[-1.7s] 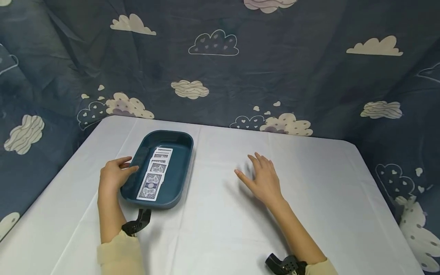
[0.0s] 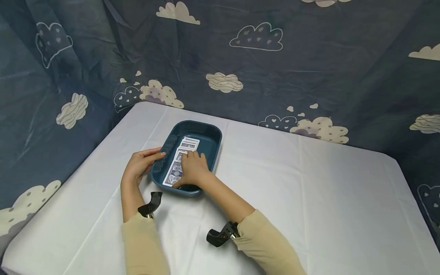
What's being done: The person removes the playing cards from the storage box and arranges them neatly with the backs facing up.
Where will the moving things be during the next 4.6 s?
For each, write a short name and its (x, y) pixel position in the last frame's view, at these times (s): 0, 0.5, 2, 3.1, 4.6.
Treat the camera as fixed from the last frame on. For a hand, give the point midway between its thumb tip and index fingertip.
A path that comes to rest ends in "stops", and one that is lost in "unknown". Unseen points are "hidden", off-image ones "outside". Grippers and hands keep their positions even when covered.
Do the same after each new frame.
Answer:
blue-backed playing card: (175, 174) (174, 174) (182, 156) (229, 167) (229, 167)
right hand: (184, 172) (182, 173) (189, 156) (225, 154) (189, 177)

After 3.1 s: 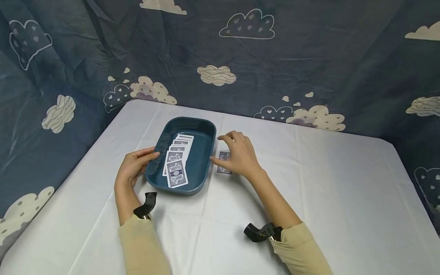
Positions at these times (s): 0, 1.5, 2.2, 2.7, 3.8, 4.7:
blue-backed playing card: (177, 174) (177, 176) (224, 142) (245, 165) stops
right hand: (220, 149) (185, 175) (230, 146) (251, 165) (187, 166) (184, 174)

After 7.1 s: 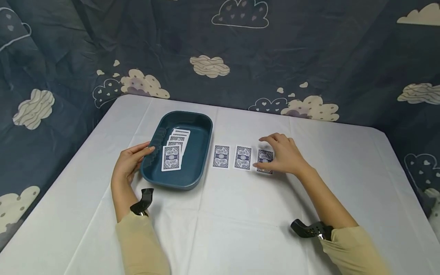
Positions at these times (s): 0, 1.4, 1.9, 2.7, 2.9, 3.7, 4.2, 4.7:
blue-backed playing card: (171, 157) (165, 163) (165, 163) (166, 168) (166, 168) (186, 135) (279, 149) (289, 164)
right hand: (262, 153) (176, 163) (176, 163) (175, 166) (175, 167) (196, 136) (285, 150) (294, 165)

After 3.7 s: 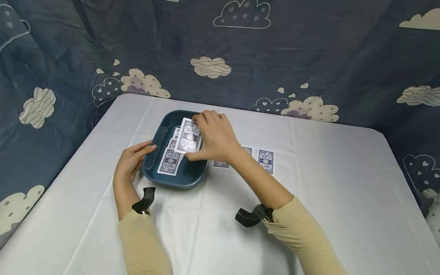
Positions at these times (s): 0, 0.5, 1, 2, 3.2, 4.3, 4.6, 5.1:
blue-backed playing card: (188, 137) (280, 150) (290, 165) stops
blue-backed playing card: (170, 162) (170, 162) (170, 162) (170, 162) (170, 163) (177, 167) (177, 168) (178, 171)
right hand: (198, 138) (285, 151) (294, 165) (240, 146) (176, 162) (173, 169) (177, 167) (184, 172)

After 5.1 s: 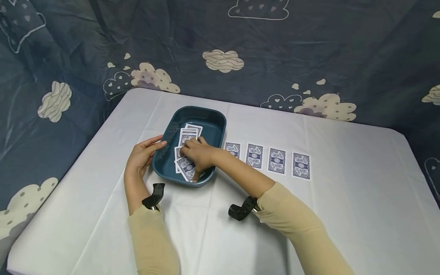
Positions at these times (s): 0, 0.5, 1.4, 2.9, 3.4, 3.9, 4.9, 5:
blue-backed playing card: (188, 168) (188, 168) (189, 166) (246, 134) (323, 163) (329, 171) stops
right hand: (194, 169) (192, 167) (194, 168) (248, 135) (323, 163) (329, 172) (216, 141) (204, 148)

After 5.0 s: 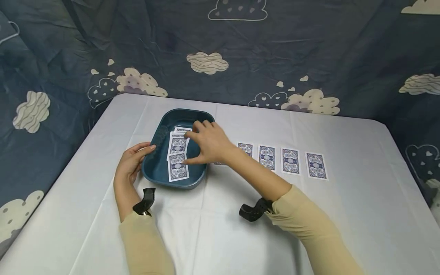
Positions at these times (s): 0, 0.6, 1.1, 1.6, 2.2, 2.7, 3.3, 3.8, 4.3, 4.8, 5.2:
blue-backed playing card: (178, 167) (178, 168) (176, 169) (175, 169) (201, 143) (310, 143) (342, 170) stops
right hand: (193, 149) (182, 167) (181, 169) (181, 169) (206, 143) (313, 145) (343, 171) (331, 160) (261, 137) (195, 147) (182, 151)

